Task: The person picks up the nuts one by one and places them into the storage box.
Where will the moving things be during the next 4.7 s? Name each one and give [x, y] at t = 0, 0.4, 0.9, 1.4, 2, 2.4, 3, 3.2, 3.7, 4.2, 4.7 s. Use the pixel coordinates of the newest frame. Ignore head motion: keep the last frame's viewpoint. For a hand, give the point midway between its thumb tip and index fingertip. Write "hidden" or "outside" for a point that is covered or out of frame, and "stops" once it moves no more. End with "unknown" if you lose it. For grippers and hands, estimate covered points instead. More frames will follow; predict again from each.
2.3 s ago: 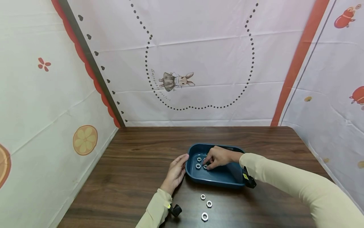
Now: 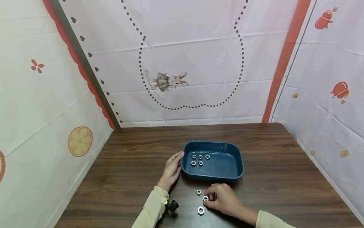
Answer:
silver hex nut: [206, 198] [209, 198] [216, 201] [225, 177] [221, 160] [216, 156] [209, 158] [207, 160] [206, 162] stops
right hand: [202, 203] [204, 202] [212, 204] [221, 180] [217, 162] [212, 159] [206, 160] [204, 162] [203, 164] [203, 164] [205, 158]

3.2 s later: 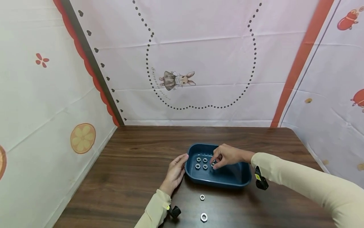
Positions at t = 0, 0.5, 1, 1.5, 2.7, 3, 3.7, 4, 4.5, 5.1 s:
large silver hex nut: [204, 217] [204, 217] [204, 217] [204, 217] [204, 217] [205, 218] [205, 218] [206, 217] [209, 197] [208, 172]
right hand: [210, 167] [208, 168] [209, 168] [212, 162] [200, 219] [201, 223] [201, 222] [201, 221] [206, 200] [205, 175]

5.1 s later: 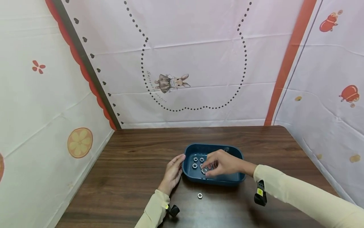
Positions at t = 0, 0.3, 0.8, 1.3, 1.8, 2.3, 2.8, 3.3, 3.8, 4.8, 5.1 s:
large silver hex nut: [204, 170] [202, 166] [197, 166] [195, 171] stops
right hand: [201, 173] [199, 168] [194, 167] [193, 173] [193, 174] [196, 159] [208, 180] [199, 198] [197, 200] [198, 198] [199, 197]

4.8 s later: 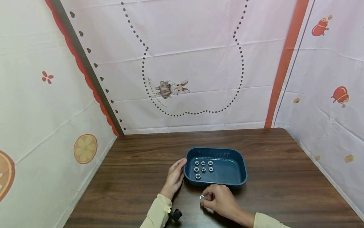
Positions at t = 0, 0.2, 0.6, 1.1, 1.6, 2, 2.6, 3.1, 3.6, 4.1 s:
small silver hex nut: [202, 198] [203, 196] [208, 185] [215, 168] [212, 160] [209, 160] [205, 169] [205, 174] stops
right hand: [200, 201] [200, 199] [205, 189] [212, 170] [209, 163] [205, 164] [203, 171] [203, 177] [203, 174] [210, 162]

